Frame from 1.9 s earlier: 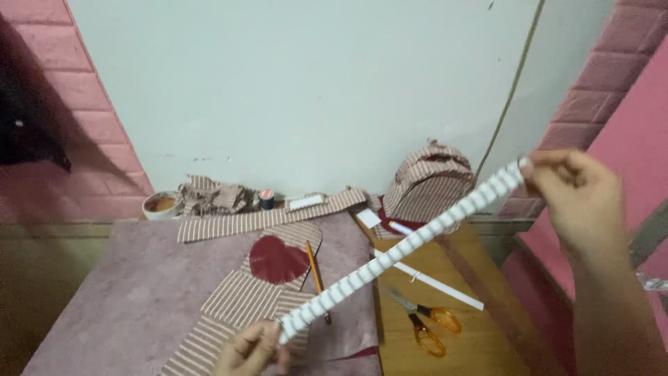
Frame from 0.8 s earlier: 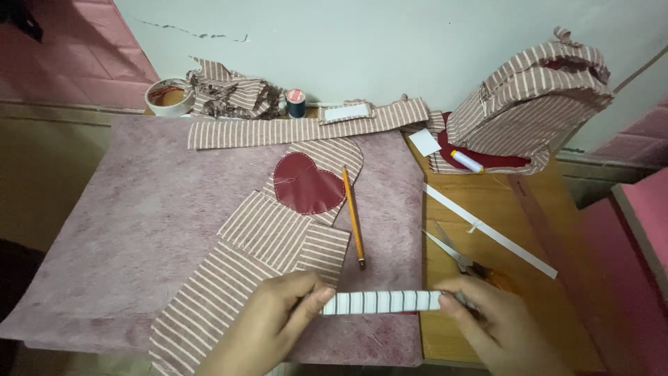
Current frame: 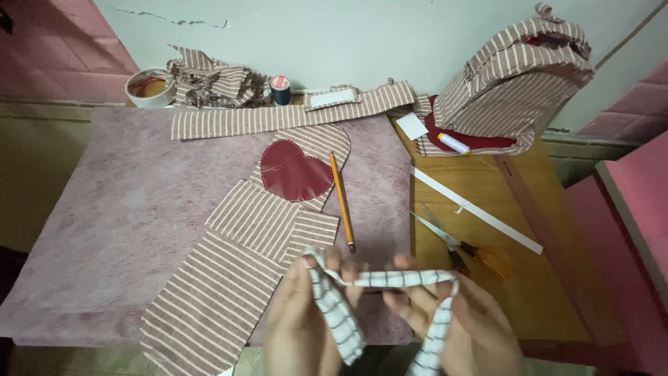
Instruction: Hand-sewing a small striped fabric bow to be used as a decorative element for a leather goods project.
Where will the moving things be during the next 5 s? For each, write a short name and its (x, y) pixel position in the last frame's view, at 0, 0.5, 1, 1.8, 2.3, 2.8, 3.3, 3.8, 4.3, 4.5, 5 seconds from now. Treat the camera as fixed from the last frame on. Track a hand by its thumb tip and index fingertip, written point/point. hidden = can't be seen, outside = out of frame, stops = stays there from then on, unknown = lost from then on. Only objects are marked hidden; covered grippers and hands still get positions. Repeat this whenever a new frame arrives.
white striped fabric strip: (395, 279) (381, 322) (391, 253) (416, 312) (429, 331) (433, 344) (414, 333) (400, 300) (392, 292) (395, 295) (402, 307)
left hand: (308, 266)/(330, 268) (322, 313)/(299, 339) (298, 242)/(346, 240) (397, 295)/(383, 269) (426, 348)/(427, 281) (427, 364)/(449, 311) (414, 349)/(421, 320) (404, 311)/(395, 307) (398, 295)/(396, 286) (412, 301)/(401, 291) (393, 298)/(397, 282)
right hand: (451, 298)/(426, 284) (454, 332)/(437, 332) (472, 271)/(469, 255) (440, 297)/(439, 271) (437, 316)/(432, 310) (455, 338)/(468, 357) (429, 324)/(456, 318) (410, 296)/(417, 293) (404, 294)/(400, 288) (407, 298)/(403, 281) (399, 312)/(397, 300)

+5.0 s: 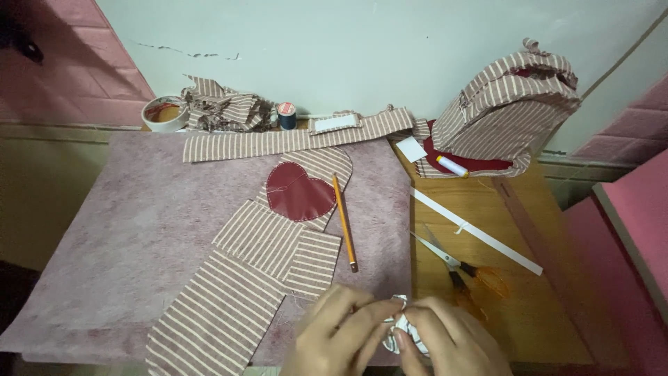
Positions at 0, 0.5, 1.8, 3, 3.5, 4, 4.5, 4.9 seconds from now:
white striped fabric strip: (402, 326) (402, 332) (397, 306) (400, 316) (398, 323) (406, 318) (392, 321) (410, 317)
left hand: (393, 316)/(396, 300) (386, 316)/(386, 317) (387, 308)/(379, 301) (392, 312)/(395, 322) (380, 308)/(388, 328) (389, 330)/(393, 320) (361, 311)/(361, 320) (360, 301)/(377, 301)
right hand: (400, 331)/(398, 319) (400, 338)/(398, 324) (391, 327)/(403, 313) (411, 329)/(417, 314) (407, 337)/(418, 322) (421, 325)/(424, 325) (411, 333)/(417, 340) (425, 339)/(419, 350)

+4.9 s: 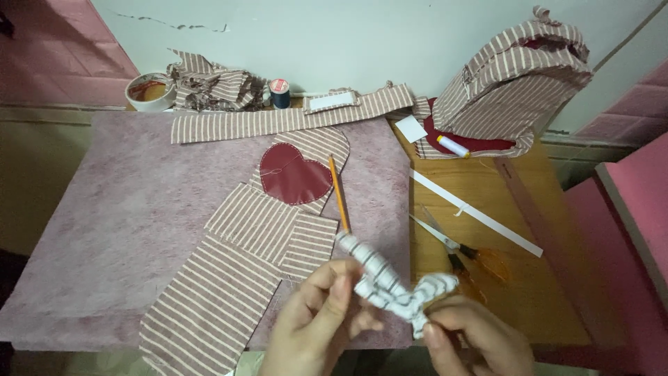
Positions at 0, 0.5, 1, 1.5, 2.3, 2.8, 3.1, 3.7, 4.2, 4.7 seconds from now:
white striped fabric strip: (409, 304) (406, 303) (396, 305) (412, 306) (412, 311) (400, 295) (406, 284) (393, 288) (397, 284) (386, 285)
left hand: (357, 288)/(375, 287) (399, 314)/(396, 302) (385, 311)/(389, 300) (373, 307)/(390, 292) (379, 312)/(370, 314) (384, 297)/(388, 288) (391, 301)/(395, 297) (378, 299)/(377, 319) (376, 301)/(376, 293) (366, 296)/(362, 312)
right hand: (424, 326)/(418, 337) (414, 324)/(407, 332) (401, 359)/(401, 357) (422, 302)/(414, 299) (441, 313)/(442, 300) (430, 305)/(452, 286) (397, 294)/(415, 285) (399, 289)/(408, 297) (394, 283)/(410, 301) (391, 291)/(408, 305)

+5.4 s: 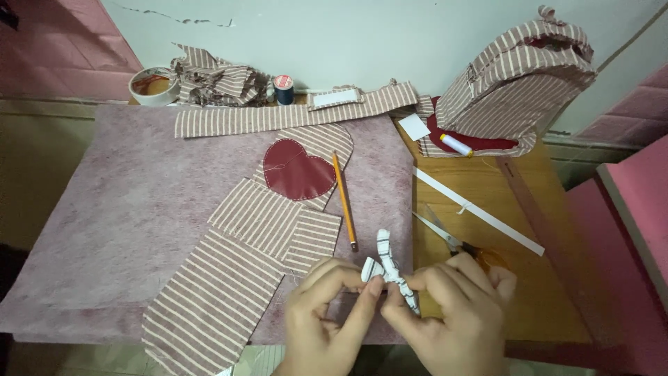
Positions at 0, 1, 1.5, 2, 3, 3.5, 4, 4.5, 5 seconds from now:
white striped fabric strip: (389, 273) (383, 284) (388, 283) (383, 298) (411, 298) (414, 309) (404, 314) (412, 297) (412, 284)
left hand: (378, 281)/(372, 296) (365, 277)/(367, 283) (367, 285)/(366, 280) (366, 286)/(360, 291) (382, 295)/(387, 288) (385, 303)/(386, 295) (387, 312)/(392, 294) (399, 287)/(395, 286) (389, 279)/(387, 269)
right hand: (391, 281)/(412, 297) (424, 283)/(419, 281) (442, 294)/(447, 311) (374, 321)/(382, 323) (421, 301)/(406, 281) (426, 303)/(394, 297) (409, 323)/(399, 304) (403, 300)/(400, 296) (404, 287)/(407, 279)

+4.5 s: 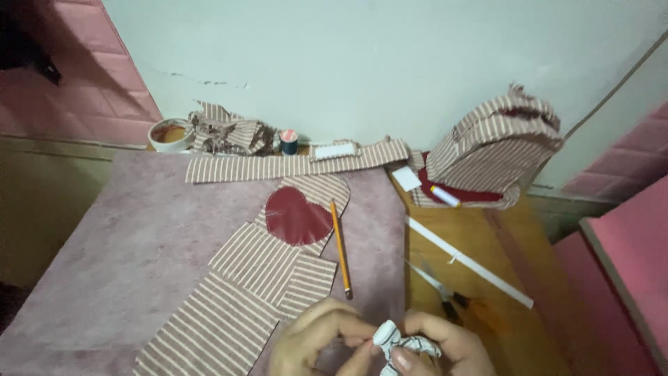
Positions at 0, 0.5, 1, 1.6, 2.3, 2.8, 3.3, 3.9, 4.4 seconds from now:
white striped fabric strip: (399, 348) (399, 334) (389, 322) (396, 339) (400, 352) (391, 347) (391, 322) (385, 337) (380, 342)
left hand: (384, 337)/(381, 336) (375, 328)/(374, 319) (373, 316)/(394, 306) (379, 339)/(394, 329) (390, 371)/(397, 346) (369, 341)/(380, 340) (384, 344)/(380, 314) (395, 354)/(389, 329) (395, 363)/(392, 334)
right hand: (391, 350)/(389, 347) (393, 338)/(397, 329) (386, 321)/(386, 305) (386, 344)/(393, 335) (397, 361)/(395, 340) (381, 355)/(393, 343) (398, 325)/(392, 295) (427, 315)/(423, 321) (422, 333)/(422, 341)

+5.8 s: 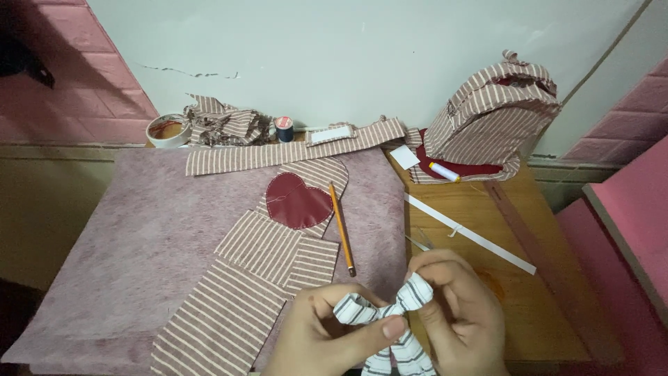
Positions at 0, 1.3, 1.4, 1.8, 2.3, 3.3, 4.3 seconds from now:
white striped fabric strip: (389, 314) (387, 334) (385, 336) (386, 331) (380, 309) (388, 275) (382, 294)
left hand: (404, 324)/(389, 325) (405, 339)/(382, 344) (404, 341)/(379, 344) (402, 343)/(373, 346) (385, 312)/(383, 303) (382, 288)/(378, 276) (372, 274)/(375, 297)
right hand: (417, 290)/(414, 286) (405, 322)/(401, 311) (404, 315)/(406, 314) (423, 286)/(418, 312) (398, 329)/(409, 339) (401, 291)/(401, 284) (402, 272)/(405, 264)

